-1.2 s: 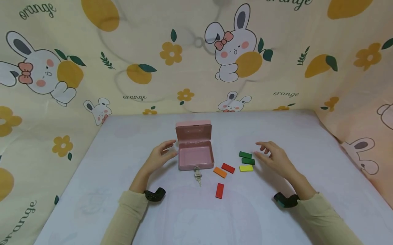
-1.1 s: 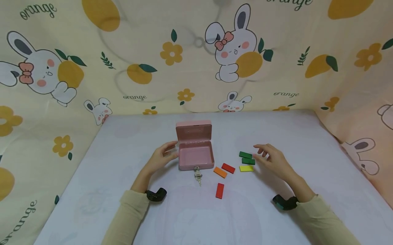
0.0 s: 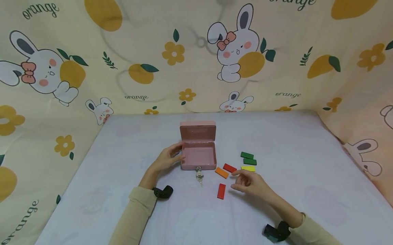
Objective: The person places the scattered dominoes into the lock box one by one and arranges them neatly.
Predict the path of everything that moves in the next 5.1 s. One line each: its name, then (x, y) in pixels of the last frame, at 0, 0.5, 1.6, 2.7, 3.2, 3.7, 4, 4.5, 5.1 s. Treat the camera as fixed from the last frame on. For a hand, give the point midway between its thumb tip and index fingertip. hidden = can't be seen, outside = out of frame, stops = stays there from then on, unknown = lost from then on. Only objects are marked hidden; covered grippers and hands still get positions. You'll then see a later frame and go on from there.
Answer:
red domino: (221, 191) (221, 191) (222, 189) (217, 174) (212, 167) (208, 161) (205, 159) (199, 156) (194, 156)
right hand: (237, 181) (230, 189) (229, 190) (223, 174) (219, 168) (214, 162) (212, 160) (205, 157) (201, 157)

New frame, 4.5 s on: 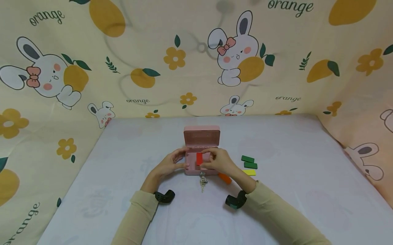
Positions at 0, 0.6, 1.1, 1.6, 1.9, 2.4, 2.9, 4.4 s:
red domino: (200, 159) (194, 159) (192, 159) stops
right hand: (206, 160) (201, 160) (199, 160) (196, 160) (195, 160) (195, 161) (195, 160) (202, 162)

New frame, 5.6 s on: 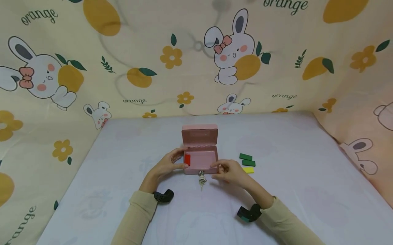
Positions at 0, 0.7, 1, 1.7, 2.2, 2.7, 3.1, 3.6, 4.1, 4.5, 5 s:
orange domino: hidden (222, 174) (223, 175) (224, 176) (224, 178) (224, 180) (225, 180) (224, 179) (223, 175) (222, 171) (218, 166)
right hand: (217, 173) (224, 177) (226, 178) (228, 177) (231, 179) (231, 181) (232, 181) (231, 179) (230, 176) (228, 172) (225, 168)

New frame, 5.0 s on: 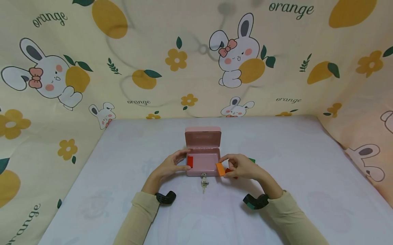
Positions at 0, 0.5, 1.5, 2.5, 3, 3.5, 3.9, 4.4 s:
orange domino: (220, 169) (217, 165) (209, 160) (202, 160) (198, 161) stops
right hand: (228, 170) (224, 166) (216, 161) (209, 161) (204, 162) stops

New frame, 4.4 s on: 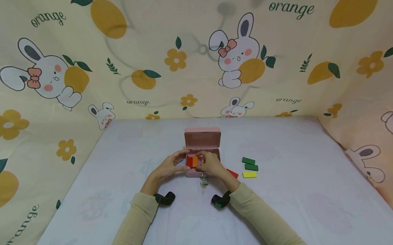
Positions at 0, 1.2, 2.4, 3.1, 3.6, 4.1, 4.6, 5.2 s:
right hand: (201, 162) (200, 163) (199, 163) (203, 161) (208, 164) (215, 167) (224, 168) (232, 172)

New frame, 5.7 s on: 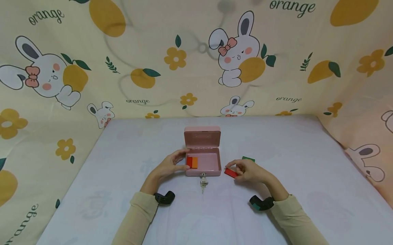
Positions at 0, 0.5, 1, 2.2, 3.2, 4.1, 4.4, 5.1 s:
red domino: (231, 173) (231, 174) (229, 175) (229, 174) (230, 166) (221, 165) (217, 165) (210, 163)
right hand: (236, 174) (237, 174) (236, 176) (236, 175) (236, 168) (227, 166) (223, 166) (217, 164)

